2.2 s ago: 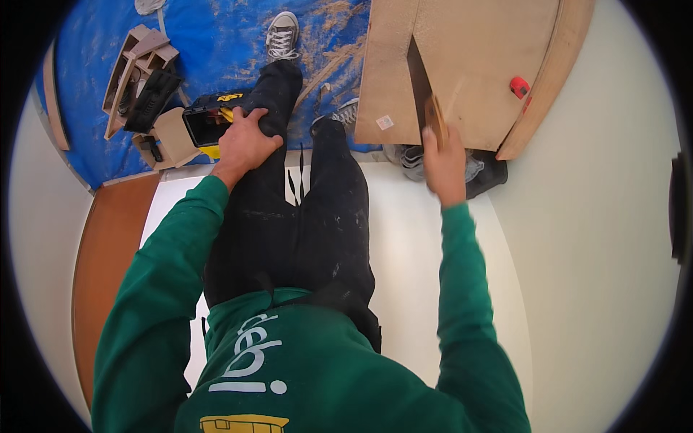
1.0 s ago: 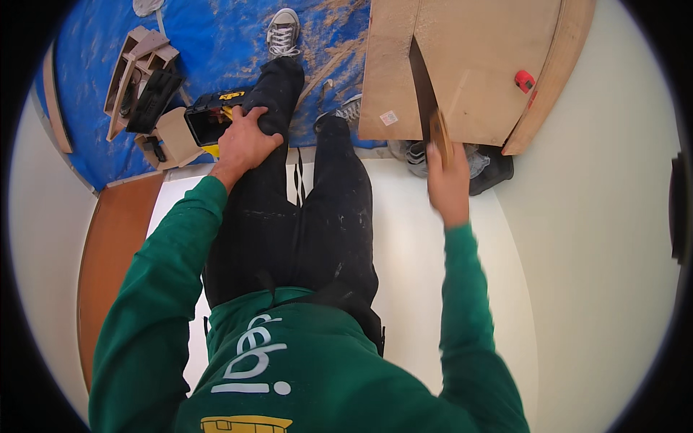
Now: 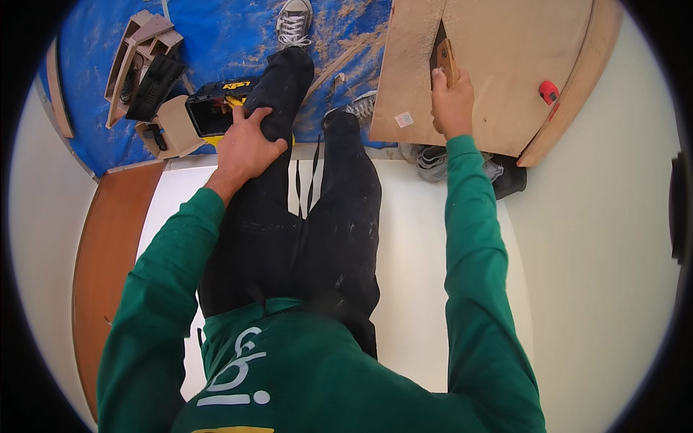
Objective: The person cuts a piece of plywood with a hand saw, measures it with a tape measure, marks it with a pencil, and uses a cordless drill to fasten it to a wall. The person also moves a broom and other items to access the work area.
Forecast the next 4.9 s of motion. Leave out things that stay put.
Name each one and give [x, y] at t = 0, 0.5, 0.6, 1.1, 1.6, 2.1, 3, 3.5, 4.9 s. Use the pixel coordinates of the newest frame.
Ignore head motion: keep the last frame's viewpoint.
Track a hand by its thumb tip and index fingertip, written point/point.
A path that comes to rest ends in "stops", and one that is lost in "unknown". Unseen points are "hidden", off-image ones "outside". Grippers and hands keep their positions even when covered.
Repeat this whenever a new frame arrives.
hand saw with wooden handle: [443, 56] [425, 85] [423, 58] [432, 74] [429, 136] [426, 156] [419, 63] [429, 85] [428, 105]
left hand: [277, 141]/[265, 108] [275, 144]/[265, 112] [278, 131]/[267, 103] [275, 146]/[264, 114] [275, 154]/[263, 123] [278, 136]/[267, 108] [279, 137]/[267, 109] [278, 159]/[266, 126] [282, 145]/[270, 114]
right hand: [433, 77]/[442, 78] [424, 124]/[431, 120] [419, 81]/[426, 81] [428, 105]/[436, 100] [427, 180]/[436, 173] [428, 213]/[436, 203] [414, 79]/[420, 79] [425, 114]/[435, 109] [428, 141]/[436, 135]

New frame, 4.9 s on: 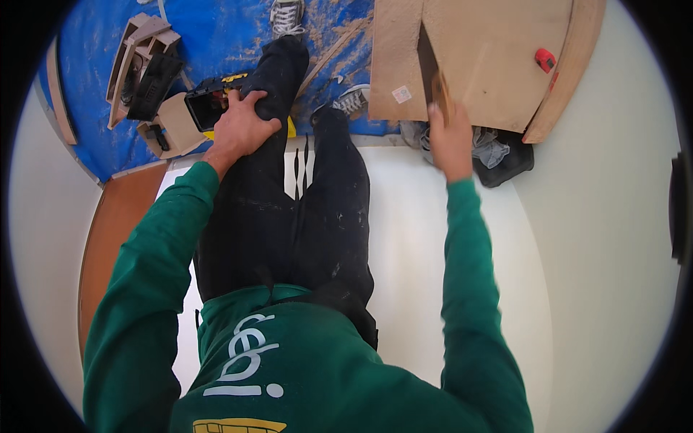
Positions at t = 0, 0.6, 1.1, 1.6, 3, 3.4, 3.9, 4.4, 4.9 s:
hand saw with wooden handle: [432, 76] [416, 70] [421, 50] [415, 54] [409, 102] stops
left hand: [273, 123]/[260, 92] [270, 114]/[259, 87] [270, 124]/[260, 95] [265, 121]/[255, 93] [193, 298]/[176, 267] [257, 305]/[247, 285] [243, 332]/[231, 306] [268, 297]/[264, 282] [289, 349]/[281, 341]
right hand: [435, 113]/[444, 107] [417, 102]/[428, 94] [416, 73]/[426, 71] [406, 78]/[419, 74] [434, 266]/[429, 263] [396, 264]/[395, 258] [432, 285]/[431, 275] [416, 285]/[416, 277] [412, 287]/[412, 276]

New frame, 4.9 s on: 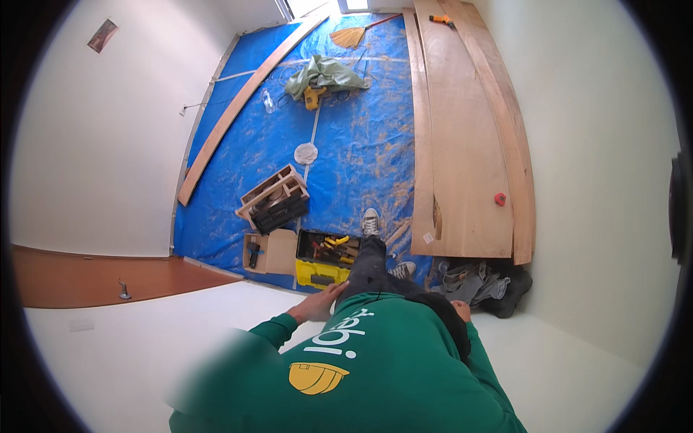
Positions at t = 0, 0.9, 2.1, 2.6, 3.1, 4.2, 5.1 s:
long, partly sawn plywood strip: [422, 124] [422, 124] [422, 124] [422, 124] [422, 124] [422, 124] outside
left hand: [339, 317]/[346, 284] [340, 324]/[353, 302] [298, 150]/[296, 153] [301, 54]/[299, 61] [344, 26]/[341, 33] outside outside
right hand: [451, 302]/[450, 301] [443, 299]/[444, 299] [420, 188]/[418, 195] [403, 76]/[403, 81] [430, 20]/[430, 24] outside outside

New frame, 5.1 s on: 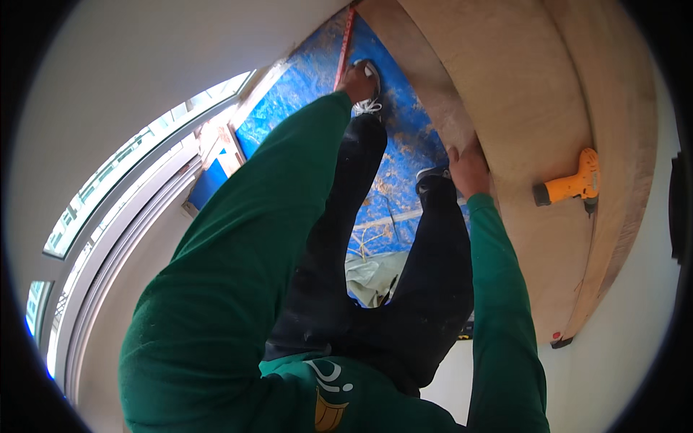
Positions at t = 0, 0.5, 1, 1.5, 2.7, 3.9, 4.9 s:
long, partly sawn plywood strip: [453, 124] [445, 119] [441, 122] [429, 126] [448, 129] [442, 154] [452, 148]
left hand: [376, 81]/[363, 64] [392, 43]/[385, 29] [400, 39]/[392, 26] [377, 22]/[373, 9] [402, 35]/[400, 22] [405, 60]/[407, 46] outside
right hand: [452, 146]/[478, 132] [460, 115]/[471, 111] [458, 103]/[472, 108] [436, 131]/[474, 115] [487, 153]/[472, 132] [499, 217]/[480, 184] [506, 204]/[485, 174]

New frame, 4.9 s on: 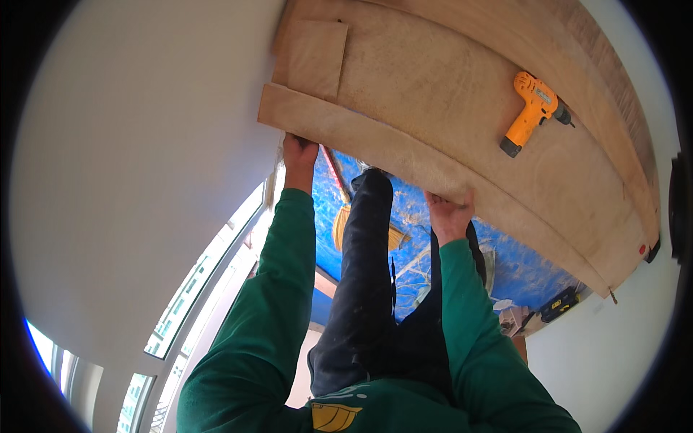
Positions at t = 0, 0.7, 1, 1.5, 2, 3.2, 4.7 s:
long, partly sawn plywood strip: [424, 168] [427, 163] [425, 161] [429, 164] [495, 199] [563, 204] [563, 204]
left hand: [287, 120]/[298, 112] [271, 112]/[289, 103] [276, 108]/[289, 102] [283, 104]/[265, 117] [340, 128]/[301, 98] [590, 341]/[592, 324] [580, 351]/[577, 348]
right hand: [476, 186]/[450, 174] [474, 177]/[444, 175] [468, 173]/[440, 175] [472, 175]/[441, 180] [495, 202]/[470, 206] [479, 376]/[475, 373] [570, 365]/[569, 362]

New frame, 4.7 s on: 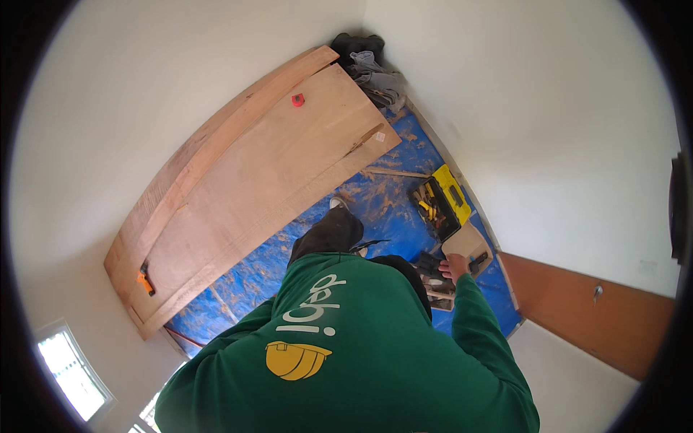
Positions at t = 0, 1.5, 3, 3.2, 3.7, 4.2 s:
hand saw with wooden handle: [366, 137] [376, 134] [379, 131] [387, 126] [377, 134] [393, 122]
long, partly sawn plywood strip: [276, 218] [350, 167] [367, 154] [369, 154] [361, 159] [317, 193]
left hand: [299, 274]/[300, 276] [393, 140]/[396, 158] [386, 136]/[390, 148] [387, 136]/[391, 148] [385, 137]/[386, 149] [390, 135]/[393, 147]
right hand: [446, 255]/[443, 255] [384, 130]/[377, 123] [388, 127]/[387, 124] [399, 119]/[397, 116] [385, 132]/[383, 128] [403, 116]/[400, 113]

